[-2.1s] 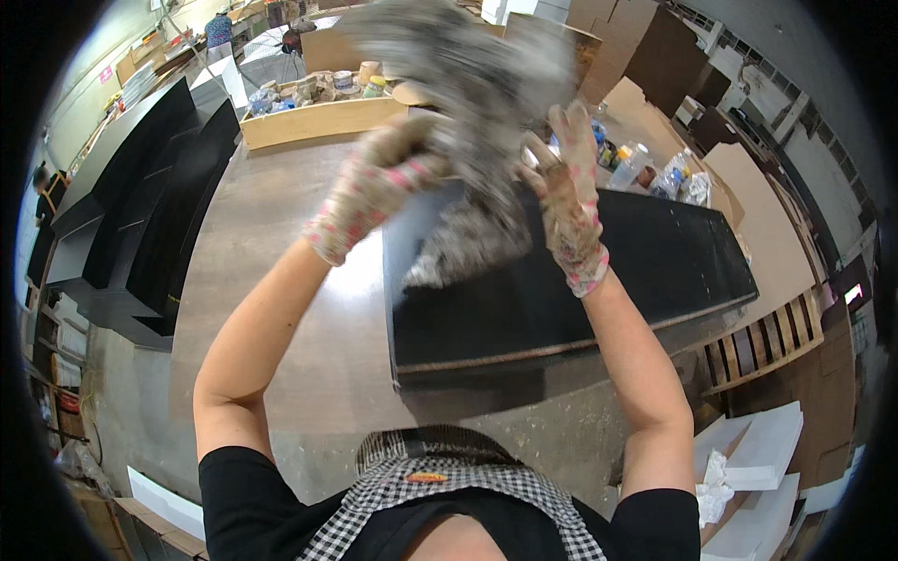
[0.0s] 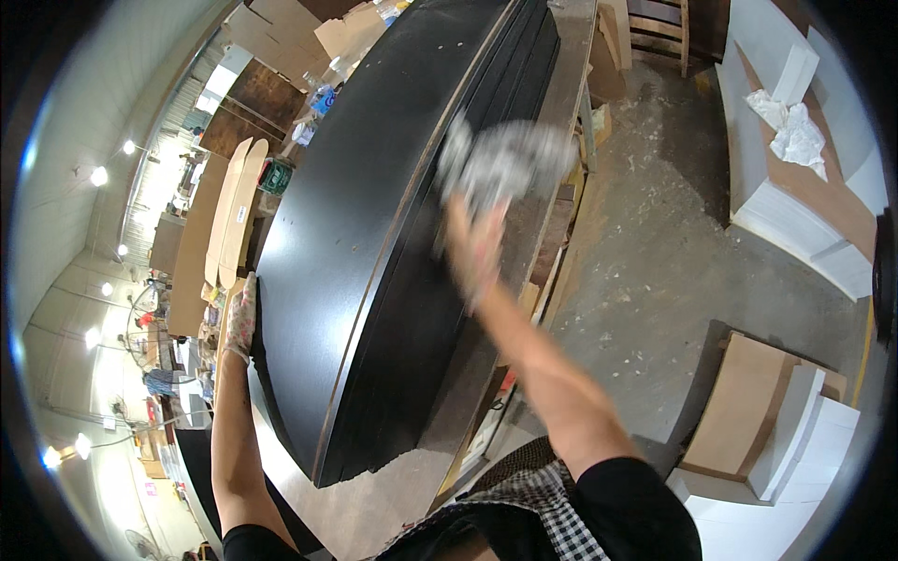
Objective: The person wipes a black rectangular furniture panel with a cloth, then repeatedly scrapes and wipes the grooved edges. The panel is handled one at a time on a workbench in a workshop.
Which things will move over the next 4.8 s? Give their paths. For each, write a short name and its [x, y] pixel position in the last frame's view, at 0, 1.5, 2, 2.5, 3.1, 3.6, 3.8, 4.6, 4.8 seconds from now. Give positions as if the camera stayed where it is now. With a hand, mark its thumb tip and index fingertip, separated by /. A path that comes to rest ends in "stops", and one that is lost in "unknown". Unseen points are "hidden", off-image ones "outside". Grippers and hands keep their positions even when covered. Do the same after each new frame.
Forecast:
gray stained cloth: [502, 161] [333, 419] [375, 362] [486, 153] [560, 29] outside outside outside [445, 59]
left hand: [251, 288]/[249, 274] [259, 227]/[261, 226] [259, 262]/[258, 254] [249, 268]/[251, 265] [323, 149]/[332, 148] [324, 145]/[331, 164] [323, 147]/[324, 158] [334, 126]/[335, 128] [337, 125]/[334, 127]
right hand: [433, 208]/[457, 177] [340, 459]/[327, 445] [365, 404]/[358, 392] [495, 188]/[470, 160] [556, 65]/[556, 35] [547, 10]/outside outside outside [491, 35]/[464, 33]

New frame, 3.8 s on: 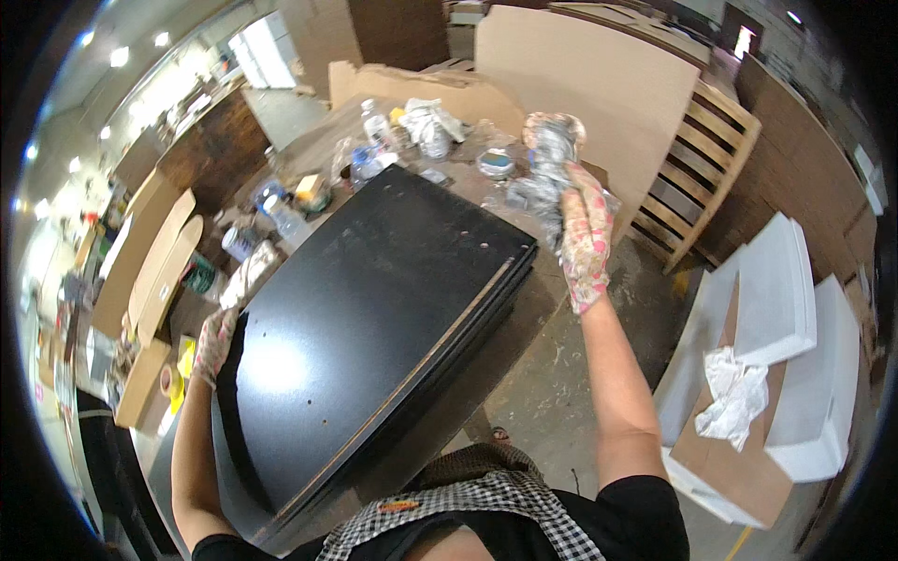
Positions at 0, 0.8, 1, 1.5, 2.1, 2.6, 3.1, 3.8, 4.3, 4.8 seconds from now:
gray stained cloth: [547, 180] [442, 190] [325, 329] [427, 221] [226, 357] [216, 418] [158, 545] [397, 289] [452, 184] [320, 227]
left hand: [231, 310]/[234, 310] [242, 304]/[248, 291] [245, 304]/[248, 289] [140, 407]/[132, 387] outside outside outside [238, 557]/[232, 552] [286, 478]/[289, 464] [243, 307]/[235, 294]
right hand: [553, 203]/[544, 182] [474, 203]/[458, 182] [415, 319]/[388, 298] [457, 209]/[451, 180] [261, 335]/[251, 308] [274, 385]/[243, 370] [185, 527]/[172, 515] [415, 285]/[422, 263] [476, 193]/[472, 184] [347, 237]/[331, 217]

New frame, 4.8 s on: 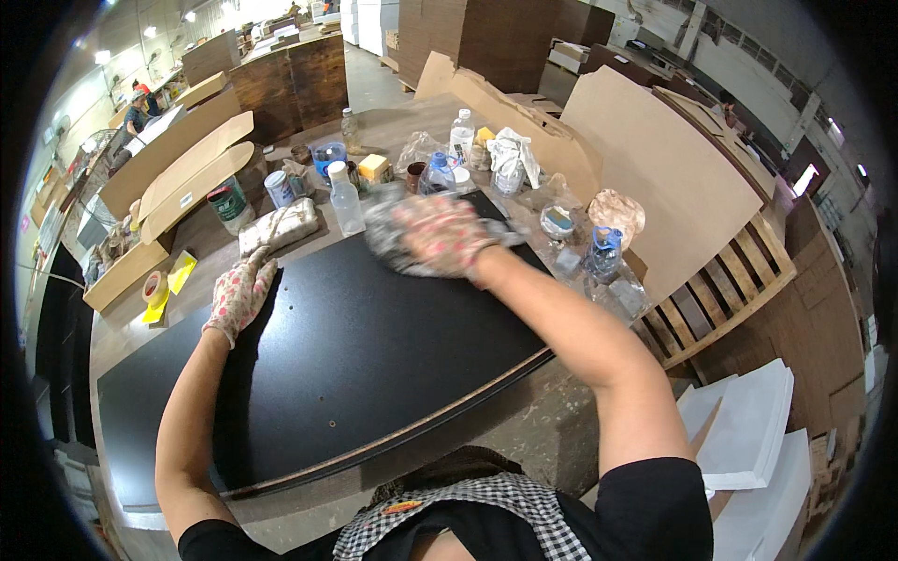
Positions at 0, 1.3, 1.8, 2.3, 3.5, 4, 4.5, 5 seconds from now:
gray stained cloth: [397, 231] [522, 255] [493, 221] [512, 238] stops
thin hooked metal scraper: hidden hidden hidden hidden hidden [542, 232] [569, 280] [569, 324]
left hand: [270, 265]/[265, 247] [246, 276]/[238, 247] [337, 280]/[317, 248] [350, 272]/[331, 245] [386, 265]/[372, 246] [387, 265]/[375, 243] [444, 313]/[424, 286] [577, 326]/[568, 326]
right hand: [406, 244]/[396, 216] [516, 257]/[515, 252] [474, 242]/[471, 228] [497, 259]/[499, 254] [522, 260]/[522, 257] [539, 235]/[532, 233] [588, 276]/[573, 278] [580, 316]/[563, 314]

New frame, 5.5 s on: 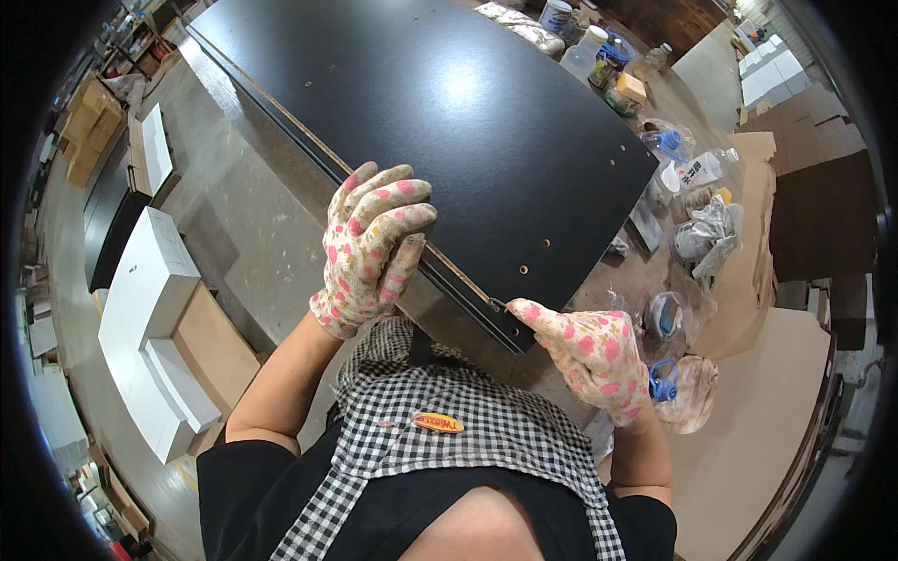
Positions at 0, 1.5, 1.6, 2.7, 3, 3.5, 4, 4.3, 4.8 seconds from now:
gray stained cloth: [617, 247] [617, 247] [617, 247] [617, 247] [617, 247] [617, 247] [617, 247] [601, 218] [723, 218]
thin hooked metal scraper: [501, 304] [509, 320] [510, 318] [514, 313] [533, 298] [587, 285] [615, 258] [667, 250] [839, 222]
left hand: [418, 234]/[431, 210] [418, 229]/[416, 225] [419, 230]/[417, 225] [426, 229]/[423, 223] [429, 231]/[423, 221] [482, 366]/[508, 347] [463, 321]/[469, 293] [436, 279]/[442, 262] [589, 247]/[603, 127]
right hand: [553, 360]/[530, 317] [548, 388]/[522, 332] [549, 386]/[523, 332] [557, 375]/[529, 328] [573, 348]/[557, 307] [591, 347]/[596, 297] [615, 265]/[614, 256] [606, 214]/[602, 211] [787, 290]/[793, 225]

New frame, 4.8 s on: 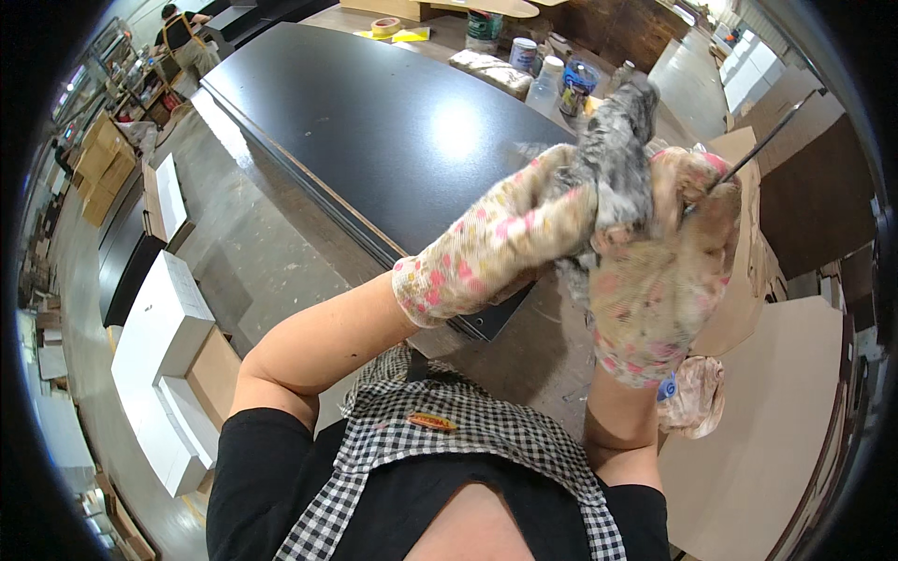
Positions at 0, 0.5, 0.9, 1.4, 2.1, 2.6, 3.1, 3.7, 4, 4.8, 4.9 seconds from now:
gray stained cloth: [610, 161] [461, 228] [351, 200] [376, 190] [391, 172] [372, 167] stops
black rectangular furniture panel: [414, 154] [414, 154] [414, 154] [415, 155] [433, 141] [426, 139] stops
thin hooked metal scraper: [765, 140] [567, 138] [616, 224] [578, 295] [489, 332] [479, 295] [485, 307] [475, 294] [489, 307] [476, 303] [473, 302]
left hand: [530, 234]/[528, 133] [406, 250]/[407, 215] [391, 279]/[386, 243] [391, 276]/[413, 246] [412, 246]/[439, 218] [427, 223]/[428, 191] [425, 223]/[426, 194] stops
right hand: [732, 227]/[718, 164] [555, 165]/[537, 173] [611, 242]/[591, 239] [567, 322]/[560, 308] [527, 365]/[520, 348] [529, 333]/[500, 290] [540, 343]/[510, 305] [531, 322]/[497, 289] [539, 333]/[510, 303] [513, 367]/[486, 310] [511, 367]/[484, 309]

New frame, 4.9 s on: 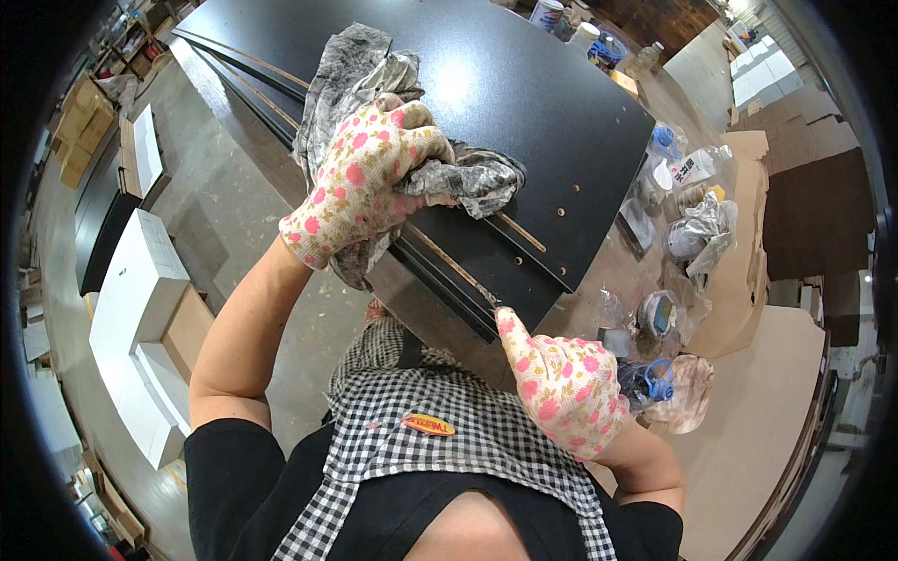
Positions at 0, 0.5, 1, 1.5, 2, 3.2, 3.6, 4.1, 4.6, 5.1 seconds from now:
gray stained cloth: [386, 130] [385, 132] [386, 132] [385, 132] [383, 132] [384, 129] [383, 131] [383, 128] [440, 203] [353, 174]
thin hooked metal scraper: [491, 300] [496, 309] [490, 290] [488, 287] [490, 296] [490, 297] [492, 297] [507, 306] [591, 307] [636, 272]
left hand: [429, 197]/[445, 158] [425, 196]/[445, 155] [444, 193]/[447, 162] [445, 196]/[449, 161] [434, 197]/[447, 161] [444, 193]/[444, 163] [442, 193]/[443, 162] [445, 196]/[443, 165] [456, 328]/[514, 289] [397, 256]/[405, 223]
right hand: [527, 374]/[506, 313] [535, 380]/[509, 325] [517, 361]/[501, 290] [520, 354]/[497, 289] [518, 370]/[504, 300] [515, 371]/[502, 305] [514, 380]/[500, 312] [538, 370]/[519, 315] [581, 341]/[598, 298] [628, 301]/[637, 263]

